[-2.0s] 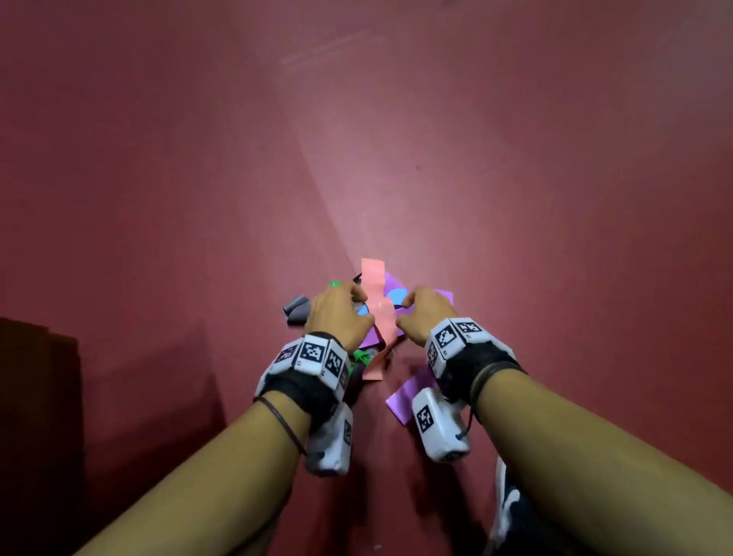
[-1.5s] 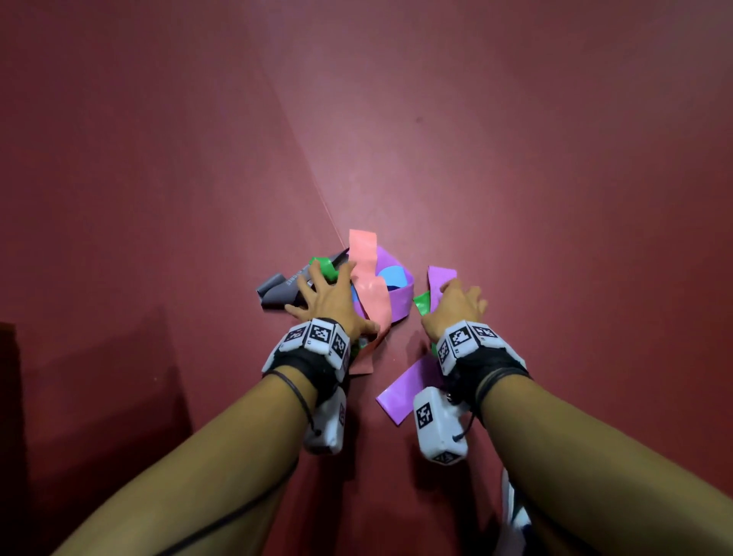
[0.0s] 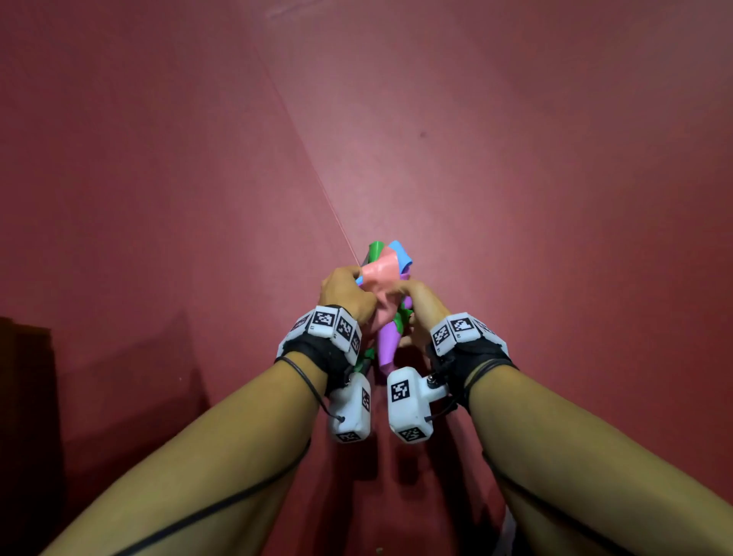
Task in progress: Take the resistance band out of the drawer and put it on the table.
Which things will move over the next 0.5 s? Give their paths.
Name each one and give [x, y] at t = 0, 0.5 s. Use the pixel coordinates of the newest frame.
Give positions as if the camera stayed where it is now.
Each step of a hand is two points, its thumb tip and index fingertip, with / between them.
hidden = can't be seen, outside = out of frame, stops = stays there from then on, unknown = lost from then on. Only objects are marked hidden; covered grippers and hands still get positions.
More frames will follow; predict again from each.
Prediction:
bunch of pink, purple, green, blue and grey resistance bands: [385, 292] [425, 208]
left hand: [367, 297]/[376, 278] [403, 223]/[411, 193]
right hand: [383, 298]/[378, 295] [431, 212]/[434, 204]

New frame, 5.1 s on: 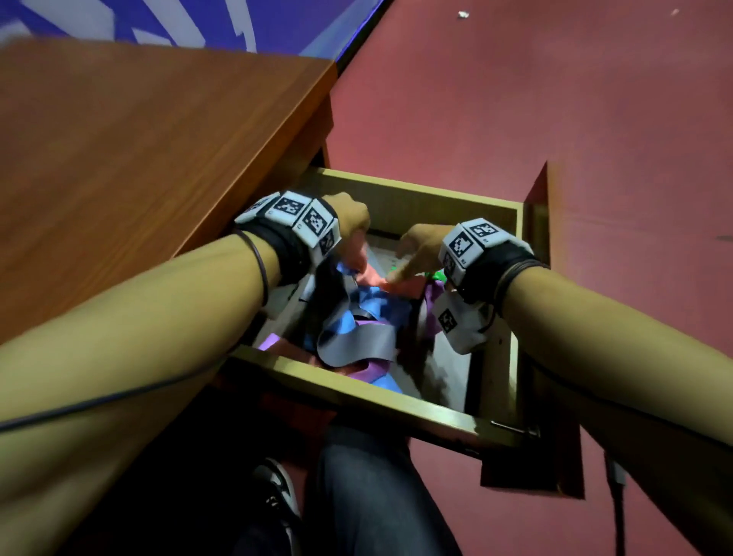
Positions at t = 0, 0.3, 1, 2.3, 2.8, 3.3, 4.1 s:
bunch of grey, blue, orange, green and purple resistance bands: [372, 315] [370, 320] [375, 274] outside outside outside outside
knotted purple and salmon resistance bands: [281, 347] [281, 347] [281, 347] [281, 347] [281, 347] [281, 347] [354, 338]
left hand: [355, 274]/[346, 249] [351, 343]/[369, 286] [358, 251]/[364, 213] outside unknown
right hand: [378, 289]/[410, 269] [373, 313]/[391, 285] [383, 249]/[400, 250] outside unknown

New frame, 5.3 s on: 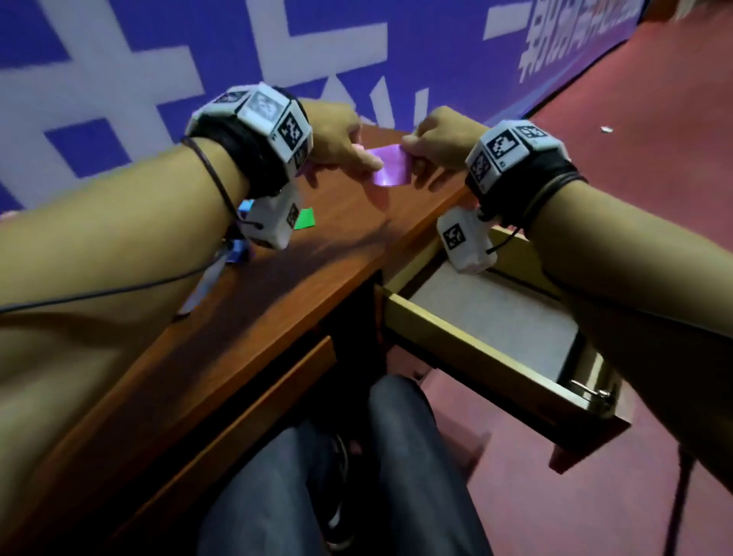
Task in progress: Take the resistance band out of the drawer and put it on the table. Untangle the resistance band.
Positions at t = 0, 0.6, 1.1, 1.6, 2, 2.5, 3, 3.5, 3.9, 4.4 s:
knotted purple and salmon resistance bands: [384, 167] [31, 236] [26, 252] [11, 245] outside outside outside outside outside outside
left hand: [380, 170]/[340, 171] [22, 236]/outside [20, 242]/outside [8, 264]/outside outside outside outside outside outside outside
right hand: [404, 145]/[411, 164] [24, 222]/[43, 211] [48, 245]/[51, 248] [14, 229]/[39, 230] outside outside outside outside outside outside

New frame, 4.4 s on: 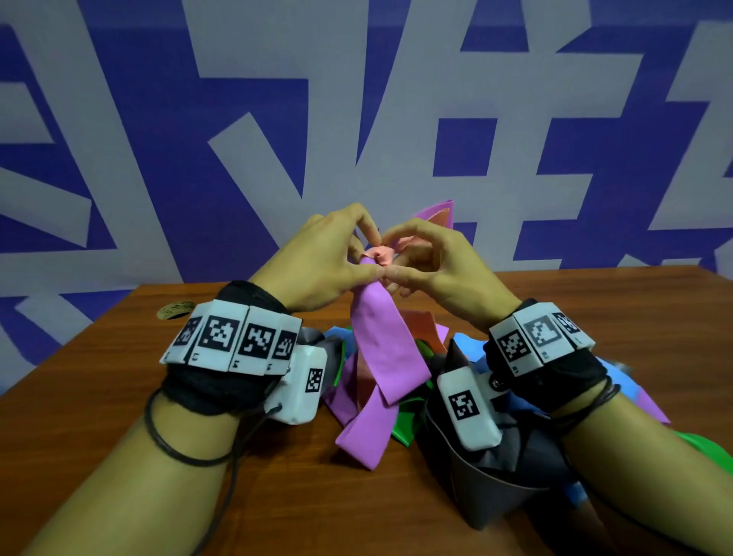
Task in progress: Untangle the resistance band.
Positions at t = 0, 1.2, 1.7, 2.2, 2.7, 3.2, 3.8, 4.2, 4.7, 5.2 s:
knotted purple and salmon resistance bands: [384, 292] [383, 297] [388, 297] [393, 286] [385, 294] [380, 278] [384, 274] [387, 276] [401, 282] [384, 286]
left hand: [388, 267]/[379, 246] [388, 259]/[395, 249] [374, 258]/[376, 255] [374, 247]/[391, 237] [373, 250]/[369, 252] [364, 224]/[361, 232] [385, 227]/[381, 222] [374, 231]/[387, 219] [397, 250]/[381, 244] [384, 232]/[388, 236]
right hand: [380, 272]/[380, 245] [386, 272]/[397, 270] [381, 267]/[390, 258] [383, 268]/[390, 256] [374, 274]/[383, 263] [386, 270]/[398, 268] [389, 256]/[400, 250] [385, 258]/[398, 250] [393, 255]/[404, 252] [390, 269]/[401, 268]

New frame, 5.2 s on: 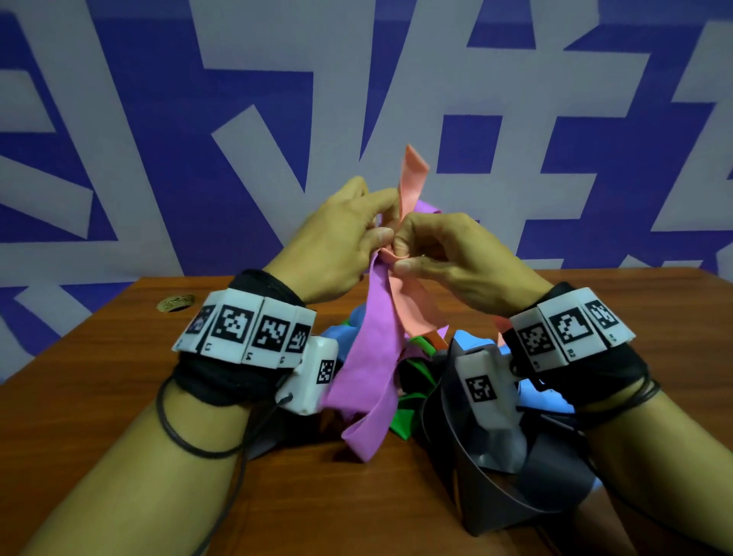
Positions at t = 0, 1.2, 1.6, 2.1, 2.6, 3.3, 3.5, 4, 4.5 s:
knotted purple and salmon resistance bands: [387, 281] [382, 283] [370, 270] [397, 288] [392, 286] [394, 277] [395, 280] [392, 272] [393, 262]
left hand: [388, 226]/[392, 230] [375, 235]/[393, 227] [350, 233]/[371, 224] [390, 230]/[388, 249] [380, 247]/[386, 247] [391, 227]/[396, 228] [399, 222]/[401, 227] [391, 224]/[387, 226] [389, 212]/[389, 216]
right hand: [393, 264]/[405, 263] [390, 246]/[408, 246] [392, 245]/[413, 246] [386, 254]/[394, 246] [377, 264]/[390, 248] [392, 247]/[406, 238] [393, 250]/[403, 240] [391, 240]/[400, 227] [395, 227]/[414, 231]

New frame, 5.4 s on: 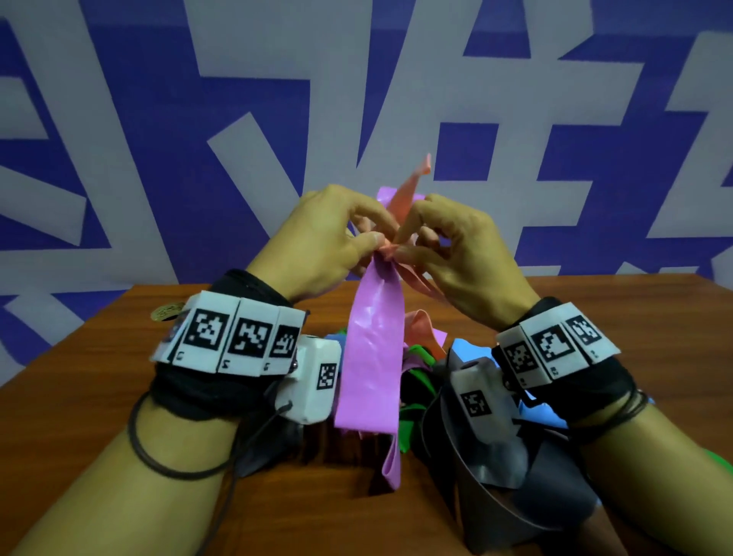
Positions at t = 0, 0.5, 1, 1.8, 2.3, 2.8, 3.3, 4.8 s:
knotted purple and salmon resistance bands: [384, 284] [389, 287] [385, 286] [382, 282] [379, 303] [369, 274] [377, 289] [380, 293]
left hand: [384, 233]/[398, 233] [392, 252]/[396, 253] [383, 234]/[384, 249] [379, 239]/[391, 237] [390, 261]/[385, 260] [373, 213]/[377, 229] [381, 239]/[383, 244] [373, 229]/[379, 231]
right hand: [389, 250]/[405, 248] [394, 256]/[403, 251] [386, 260]/[402, 254] [391, 256]/[409, 258] [386, 271]/[391, 262] [380, 249]/[387, 249] [384, 265]/[392, 259] [388, 267]/[400, 266]

